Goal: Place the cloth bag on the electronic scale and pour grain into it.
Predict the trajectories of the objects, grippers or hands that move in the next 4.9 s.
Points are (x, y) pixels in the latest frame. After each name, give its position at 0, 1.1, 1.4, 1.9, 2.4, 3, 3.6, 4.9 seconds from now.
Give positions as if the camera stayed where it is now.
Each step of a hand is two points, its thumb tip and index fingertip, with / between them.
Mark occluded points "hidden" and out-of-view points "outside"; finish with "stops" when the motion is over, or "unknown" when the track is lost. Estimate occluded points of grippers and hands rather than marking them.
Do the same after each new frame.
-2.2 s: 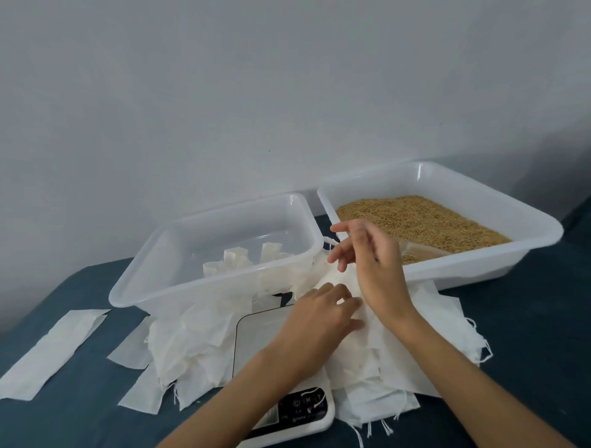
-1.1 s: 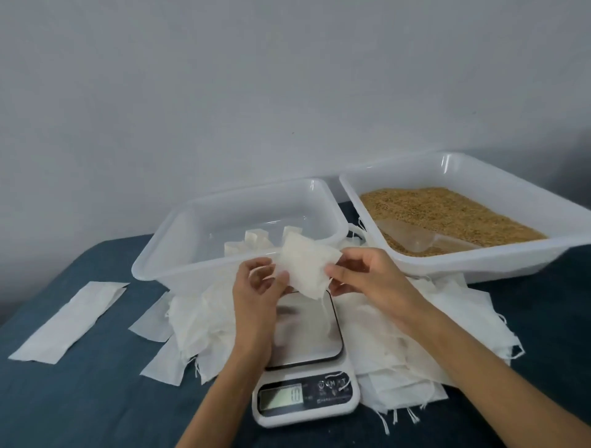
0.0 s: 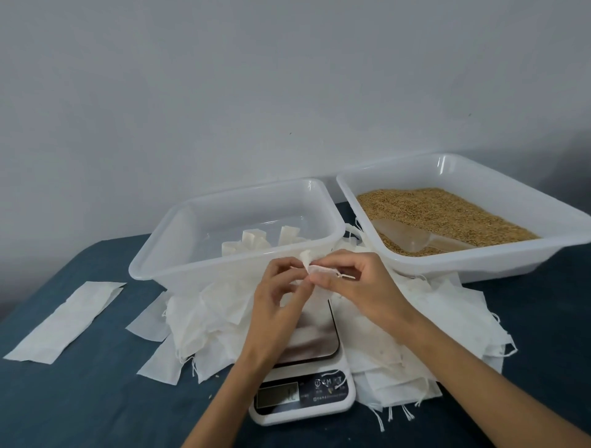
white cloth drawstring bag: (312, 270) (310, 264) (310, 266) (309, 287) (299, 285) (281, 291) (280, 290) (292, 292)
clear plastic scoop: (412, 236) (412, 236) (412, 236) (412, 236) (412, 236) (418, 223) (427, 234) (350, 239)
left hand: (314, 274)/(320, 278) (290, 269)/(295, 261) (282, 271)/(285, 260) (310, 302)/(314, 263) (325, 289)/(315, 272) (309, 285)/(299, 272) (309, 286)/(299, 272) (321, 295)/(313, 279)
right hand: (313, 271)/(309, 263) (320, 261)/(326, 279) (328, 253)/(337, 276) (330, 237)/(310, 281) (390, 205)/(392, 201) (461, 223)/(456, 218) (462, 235)/(454, 229) (388, 236)/(371, 229)

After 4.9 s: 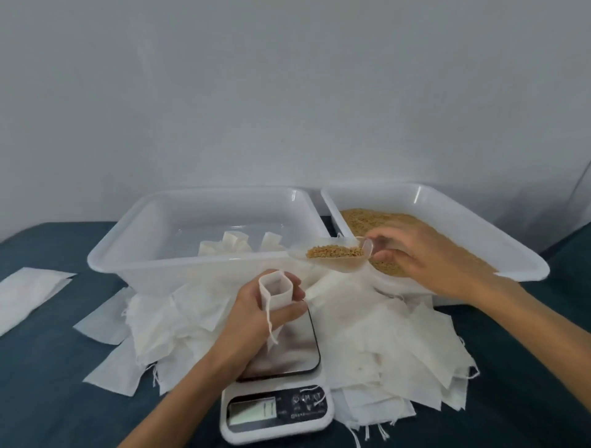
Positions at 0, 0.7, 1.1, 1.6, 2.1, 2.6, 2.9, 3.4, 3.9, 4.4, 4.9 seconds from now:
clear plastic scoop: (338, 253) (319, 260) stops
left hand: (307, 307)/(300, 290) (306, 304)/(298, 285) (306, 305)/(299, 286) (306, 306)/(298, 284) (307, 306)/(300, 281) (307, 307)/(298, 278) stops
right hand: (375, 255)/(360, 246) (369, 241)/(348, 229) (367, 227)/(349, 226) (372, 238)/(348, 223) (371, 235)/(348, 220) stops

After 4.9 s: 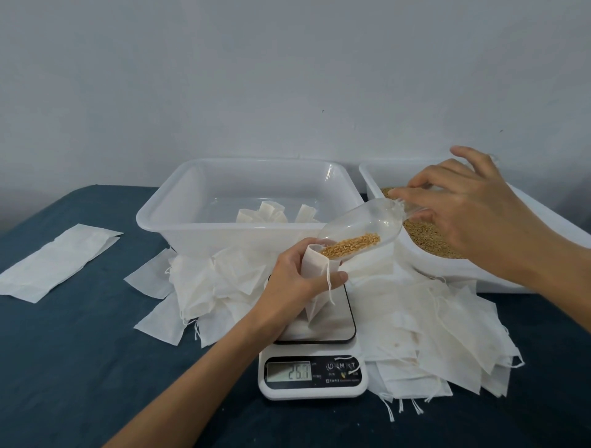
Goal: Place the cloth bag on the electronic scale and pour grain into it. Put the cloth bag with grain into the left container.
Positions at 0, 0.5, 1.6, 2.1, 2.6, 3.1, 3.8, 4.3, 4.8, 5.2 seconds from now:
white cloth drawstring bag: (318, 276) (315, 277) (226, 182) (234, 215) (229, 216) stops
clear plastic scoop: (366, 229) (365, 233) (466, 242) stops
white cloth drawstring bag: hidden hidden hidden hidden (368, 251) (343, 220) (353, 251) (348, 251) (345, 243) (347, 252)
left hand: (346, 277)/(337, 247) (343, 274)/(336, 248) (226, 164)/(240, 170) (238, 215)/(238, 204) (364, 253)/(349, 260) (338, 238)/(340, 233) (361, 267)/(360, 265) (339, 252)/(344, 255) (348, 263)/(362, 254) (336, 259)/(338, 252)
right hand: (422, 206)/(400, 189) (417, 220)/(397, 204) (383, 222)/(375, 228) (433, 201)/(411, 205) (476, 188)/(429, 199) (372, 234)/(359, 246) (359, 245)/(359, 265) (356, 249)/(371, 250) (360, 238)/(349, 255) (365, 243)/(366, 244)

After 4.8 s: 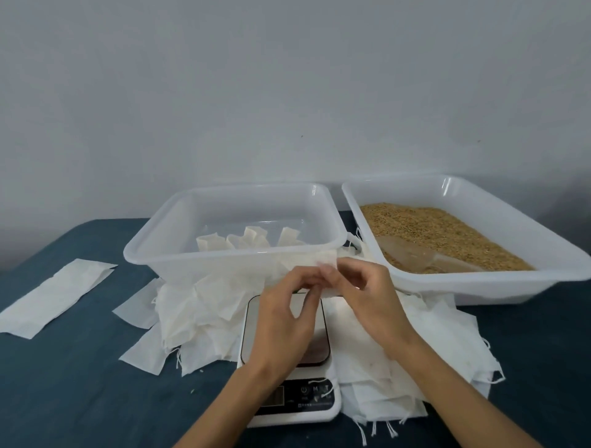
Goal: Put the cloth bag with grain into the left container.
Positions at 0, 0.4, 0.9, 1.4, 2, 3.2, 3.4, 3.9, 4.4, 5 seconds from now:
clear plastic scoop: (416, 256) (416, 256) (416, 256) (416, 256) (416, 256) (414, 252) (413, 250) (426, 218) (413, 233) (415, 213)
white cloth drawstring bag: (312, 266) (316, 274) (314, 267) (311, 270) (310, 269) (305, 295) (300, 295) (297, 296) stops
left hand: (317, 285)/(328, 276) (307, 281)/(308, 275) (291, 271)/(295, 261) (283, 267)/(286, 255) (284, 269)/(286, 248) (328, 297)/(320, 280) (330, 292)/(319, 279) (325, 294)/(319, 278) stops
right hand: (323, 260)/(318, 277) (333, 264)/(334, 265) (337, 255)/(337, 276) (322, 273)/(339, 298) (333, 263)/(349, 296) (445, 268)/(445, 255) (443, 268)/(443, 262) (437, 235)/(452, 235) (433, 239)/(439, 238) (433, 224)/(434, 225)

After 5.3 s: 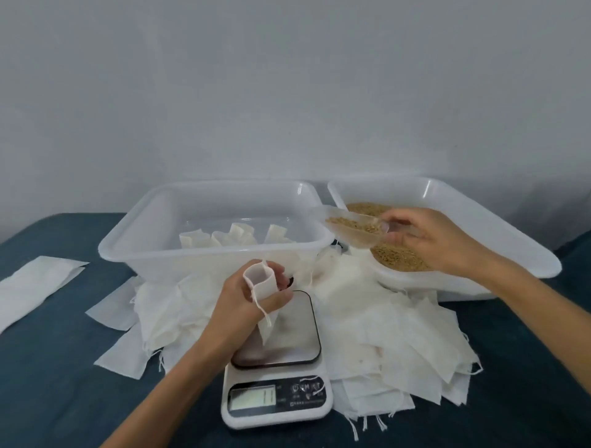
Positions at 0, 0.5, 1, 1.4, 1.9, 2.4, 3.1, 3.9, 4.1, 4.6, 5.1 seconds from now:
clear plastic scoop: (354, 227) (334, 254) (330, 253) (327, 255) (326, 256) (324, 255) stops
white cloth drawstring bag: (264, 294) (279, 292) (282, 287) (280, 289) (281, 289) (281, 289) (279, 293) (280, 294) stops
left hand: (289, 296)/(282, 278) (305, 292)/(298, 277) (311, 294)/(303, 267) (312, 295)/(303, 265) (310, 298)/(300, 269) (308, 301)/(297, 273) (304, 294)/(295, 276) (304, 294)/(296, 276) (305, 296)/(293, 273) (302, 303)/(292, 269) (306, 302)/(294, 264)
right hand: (377, 236)/(371, 229) (370, 248)/(349, 237) (375, 241)/(351, 227) (368, 241)/(347, 225) (373, 239)/(350, 223) (368, 237)/(348, 221) stops

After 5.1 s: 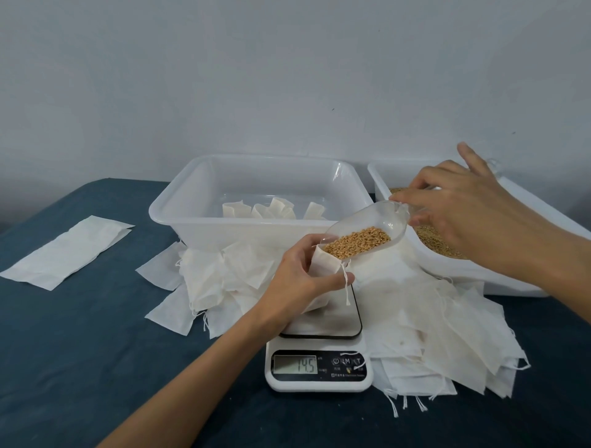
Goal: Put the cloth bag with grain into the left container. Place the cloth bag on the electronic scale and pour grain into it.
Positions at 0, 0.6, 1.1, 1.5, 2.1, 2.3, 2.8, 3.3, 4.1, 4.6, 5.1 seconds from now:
clear plastic scoop: (368, 232) (365, 233) (365, 233) (365, 233) (364, 232) (365, 234) (368, 247) (440, 221) (461, 240) stops
white cloth drawstring bag: (324, 272) (323, 273) (324, 273) (325, 274) (325, 278) (322, 281) (329, 286) (331, 290) (370, 182) (369, 207) (381, 208)
left hand: (353, 278)/(340, 241) (351, 278)/(339, 240) (350, 277)/(340, 240) (349, 276)/(340, 240) (347, 275)/(338, 241) (347, 277)/(338, 241) (348, 277)/(340, 245) (336, 272)/(347, 263) (340, 164)/(352, 157) (351, 193)/(354, 197) (325, 176)/(333, 176)
right hand: (420, 217)/(402, 197) (415, 219)/(396, 199) (417, 218)/(395, 201) (420, 217)/(398, 200) (419, 218)/(398, 201) (420, 218)/(399, 202) (407, 245)/(392, 229) (464, 239)/(471, 239) (406, 223)/(397, 213) (394, 233)/(384, 227) (412, 224)/(402, 217)

